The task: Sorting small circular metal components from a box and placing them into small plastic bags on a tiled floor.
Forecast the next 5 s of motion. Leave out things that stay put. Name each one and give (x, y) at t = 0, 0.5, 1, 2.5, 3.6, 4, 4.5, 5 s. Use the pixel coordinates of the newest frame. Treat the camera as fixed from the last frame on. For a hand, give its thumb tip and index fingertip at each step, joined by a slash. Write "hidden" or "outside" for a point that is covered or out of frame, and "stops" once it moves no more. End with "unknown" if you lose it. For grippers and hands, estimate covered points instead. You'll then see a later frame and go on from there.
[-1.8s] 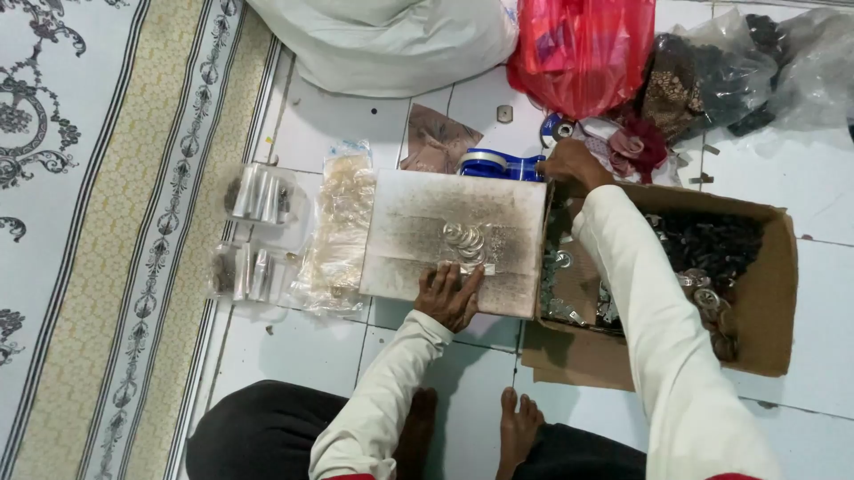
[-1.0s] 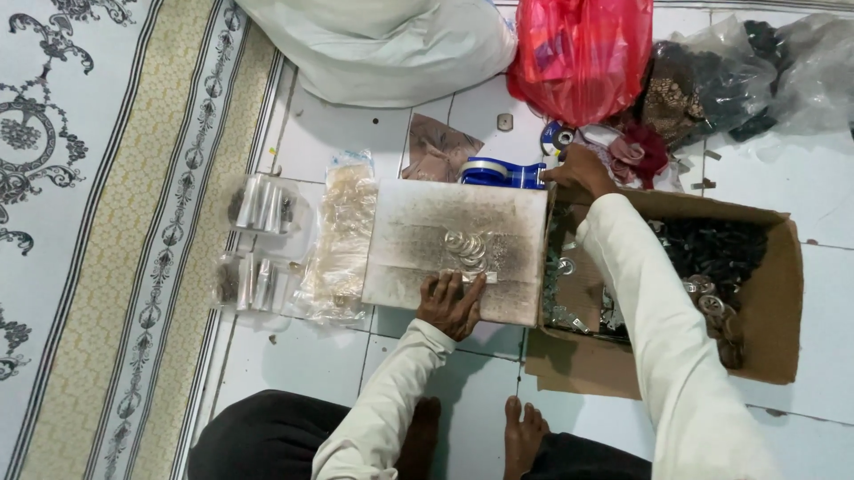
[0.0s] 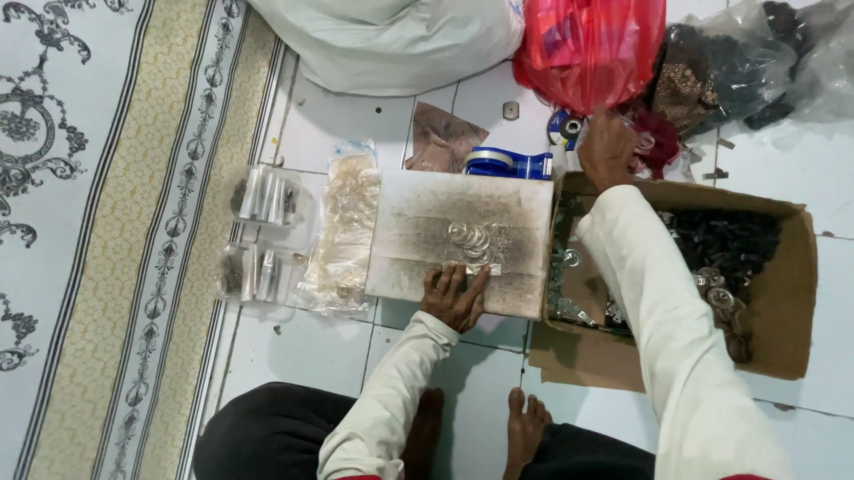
small clear bag of metal parts: (476, 247) (473, 240) (473, 244) (480, 236) (496, 226) (492, 237) (495, 239) (504, 214)
left hand: (482, 292)/(491, 265) (484, 286)/(489, 260) (482, 286)/(487, 261) (482, 287)/(488, 260) (471, 223)/(465, 204) (475, 233)/(465, 213) (488, 243)/(474, 242) (496, 207)/(479, 196)
right hand: (592, 141)/(598, 121) (481, 248)/(458, 219) (476, 258)/(453, 220) (497, 220)/(489, 185) (517, 220)/(522, 217) (501, 253)/(510, 249) (510, 244)/(515, 226) (504, 229)/(512, 229)

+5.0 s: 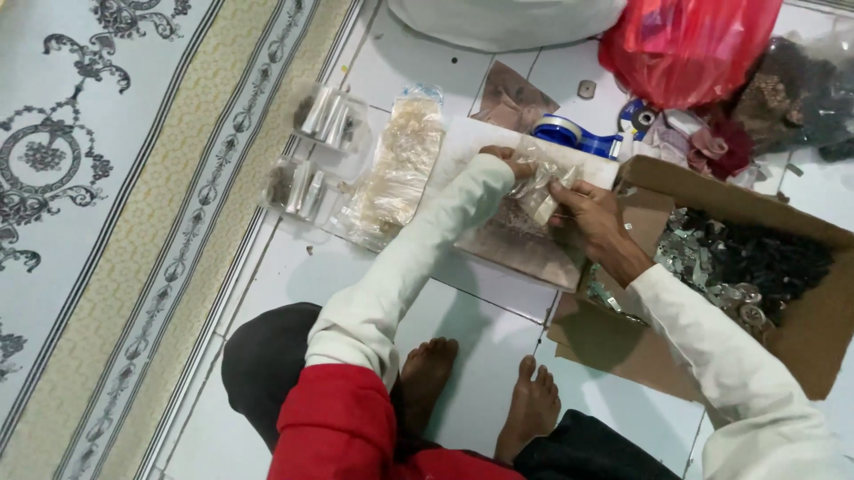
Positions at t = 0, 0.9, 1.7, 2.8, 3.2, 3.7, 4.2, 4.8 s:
small clear bag of metal parts: (542, 187) (335, 234) (297, 218) (310, 201) stops
left hand: (540, 173)/(524, 161) (322, 226)/(316, 223) (272, 207)/(269, 210) (500, 243)/(503, 238) (552, 228)/(557, 218) (720, 309)/(721, 306) (706, 324)/(716, 312) (715, 332)/(714, 325)
right hand: (551, 188)/(557, 192) (344, 227)/(349, 226) (337, 246)/(337, 236) (543, 259)/(537, 249) (632, 212)/(629, 202) (778, 318)/(784, 312) (767, 328)/(769, 327) (762, 324)/(775, 328)

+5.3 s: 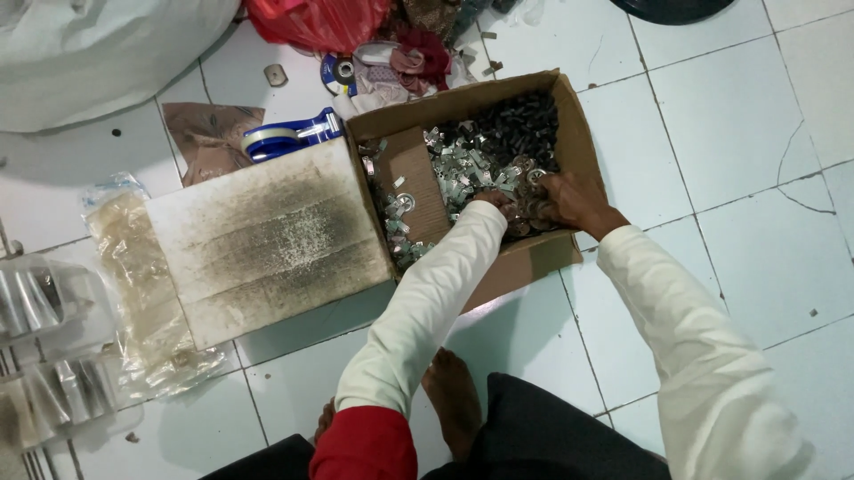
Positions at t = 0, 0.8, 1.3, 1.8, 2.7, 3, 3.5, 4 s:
round metal disc: hidden hidden hidden hidden hidden (232, 191) (162, 201) (165, 200)
round metal disc: hidden hidden hidden hidden (458, 136) (306, 165) (196, 190) (190, 189)
left hand: (510, 210)/(511, 205) (508, 204)/(513, 196) (505, 207)/(509, 200) (505, 206)/(509, 198) (439, 181)/(436, 177) (231, 197)/(225, 184) (154, 203)/(147, 196) (161, 202)/(149, 191)
right hand: (541, 210)/(539, 189) (544, 179)/(532, 164) (539, 183)/(525, 181) (543, 174)/(551, 182) (458, 131)/(464, 139) (297, 172)/(295, 163) (174, 191)/(172, 183) (163, 202)/(158, 176)

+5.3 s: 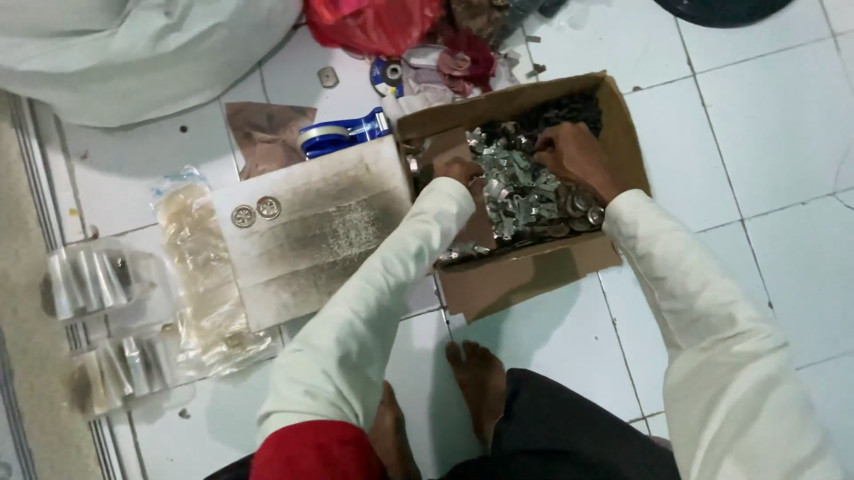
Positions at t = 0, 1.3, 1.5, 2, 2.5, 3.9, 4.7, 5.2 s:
round metal disc: hidden hidden hidden (404, 172) (311, 196) stops
round metal disc: hidden hidden hidden (458, 144) (340, 184) (334, 192) (344, 185) (344, 185)
left hand: (480, 181)/(481, 173) (584, 201)/(586, 190) (574, 200)/(572, 189) (396, 175)/(394, 167) (304, 194)/(302, 188) (313, 204)/(310, 192) (574, 199)/(573, 194) (577, 204)/(585, 197)
right hand: (538, 149)/(536, 145) (607, 184)/(622, 194) (620, 165)/(614, 162) (461, 139)/(462, 129) (333, 179)/(332, 173) (339, 199)/(323, 171) (612, 199)/(623, 194) (616, 179)/(624, 194)

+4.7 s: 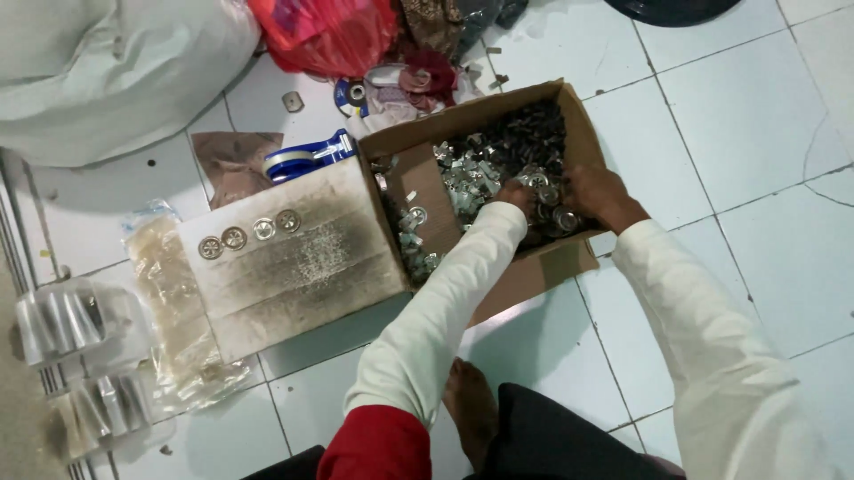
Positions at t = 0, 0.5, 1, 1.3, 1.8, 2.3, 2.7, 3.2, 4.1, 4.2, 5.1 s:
round metal disc: hidden hidden hidden hidden (357, 188) (310, 197) (308, 202) (306, 191) (323, 190) stops
round metal disc: hidden hidden hidden hidden (412, 161) (334, 185) (328, 184) (323, 185) (346, 181) stops
left hand: (534, 200)/(533, 194) (537, 205)/(544, 197) (548, 206)/(547, 196) (521, 197)/(517, 192) (352, 188)/(351, 185) (306, 196)/(305, 197) (307, 203)/(300, 195) (316, 202)/(312, 202) (545, 191)/(557, 175) (546, 194)/(561, 176) (555, 181)/(556, 175)
right hand: (565, 199)/(576, 193) (565, 180)/(575, 194) (579, 175)/(584, 188) (575, 175)/(577, 187) (404, 160)/(401, 147) (325, 185)/(315, 178) (327, 195)/(313, 172) (324, 193)/(307, 173) (569, 196)/(577, 181) (561, 197)/(574, 176) (587, 159)/(599, 177)

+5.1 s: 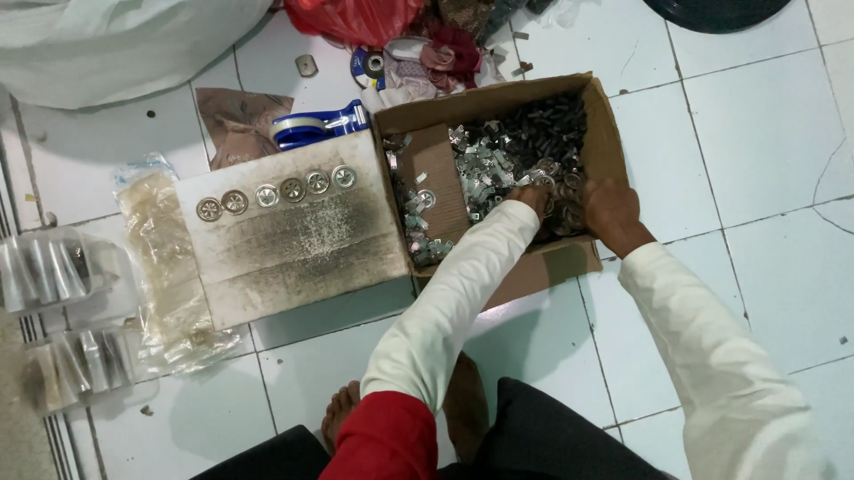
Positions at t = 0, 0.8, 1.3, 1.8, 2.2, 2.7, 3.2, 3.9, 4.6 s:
round metal disc: hidden (535, 201) (257, 233) (208, 237) (216, 229) (208, 240) stops
round metal disc: hidden hidden (346, 199) (245, 227) (235, 225) stops
round metal disc: hidden hidden hidden hidden hidden hidden hidden (567, 200) (445, 152)
left hand: (549, 198)/(550, 192) (524, 198)/(528, 190) (249, 237)/(244, 227) (197, 241)/(190, 234) (214, 239)/(199, 228) (208, 237)/(193, 224) (465, 201)/(468, 192) (531, 204)/(534, 196) (364, 180)/(359, 170)
right hand: (587, 184)/(596, 202) (579, 164)/(584, 178) (334, 202)/(334, 189) (220, 238)/(218, 226) (222, 253)/(212, 223) (237, 241)/(227, 215) (538, 171)/(537, 158) (576, 196)/(579, 206) (454, 148)/(455, 138)

